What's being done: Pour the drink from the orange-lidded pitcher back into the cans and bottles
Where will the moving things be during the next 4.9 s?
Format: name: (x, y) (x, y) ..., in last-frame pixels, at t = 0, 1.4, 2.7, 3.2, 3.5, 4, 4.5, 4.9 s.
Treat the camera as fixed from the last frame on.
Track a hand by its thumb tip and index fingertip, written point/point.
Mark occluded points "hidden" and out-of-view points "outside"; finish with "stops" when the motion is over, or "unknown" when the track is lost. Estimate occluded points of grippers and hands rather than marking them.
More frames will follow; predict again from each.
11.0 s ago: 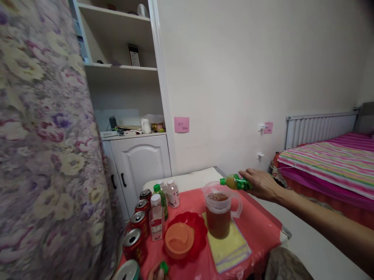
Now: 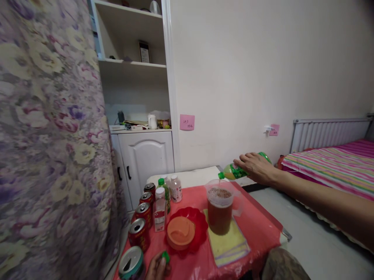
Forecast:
green plastic bottle: (244, 167) (235, 164) (237, 166) (241, 170) (241, 168) (245, 169) (243, 174) (230, 249)
right hand: (248, 168)/(236, 165) (232, 166)/(227, 167) (234, 170)/(229, 170) (237, 172)/(232, 171) (239, 171)/(232, 170) (243, 172)/(234, 170) (249, 180)/(239, 166) (241, 270)/(215, 235)

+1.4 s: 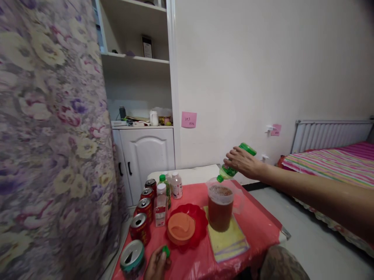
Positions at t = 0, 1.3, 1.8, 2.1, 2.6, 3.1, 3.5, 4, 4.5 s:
green plastic bottle: (237, 162) (239, 164) (243, 168) (243, 166) (247, 168) (245, 173) (231, 245) (218, 268) (217, 272)
green bottle cap: (166, 251) (166, 252) (167, 251) (166, 252) (167, 251) (167, 252) (171, 253) (194, 243) (196, 249)
left hand: (165, 251)/(165, 249) (166, 250)/(165, 249) (166, 252)/(164, 249) (167, 249)/(166, 249) (168, 249)/(167, 249) (167, 251)/(166, 249) (171, 254)/(170, 247) (196, 243)/(196, 241) (202, 247)/(201, 253)
right hand: (234, 164)/(229, 165) (235, 168)/(231, 168) (238, 170)/(233, 169) (240, 169)/(234, 168) (245, 170)/(236, 168) (250, 179)/(241, 164) (241, 266)/(216, 231) outside/(207, 256) outside/(208, 259)

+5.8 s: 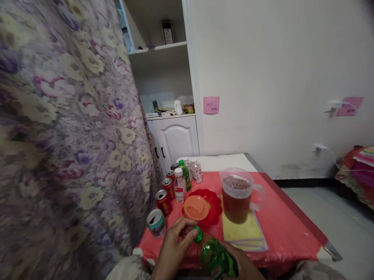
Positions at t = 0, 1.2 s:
left hand: (197, 229)/(198, 227) (201, 236)/(201, 229)

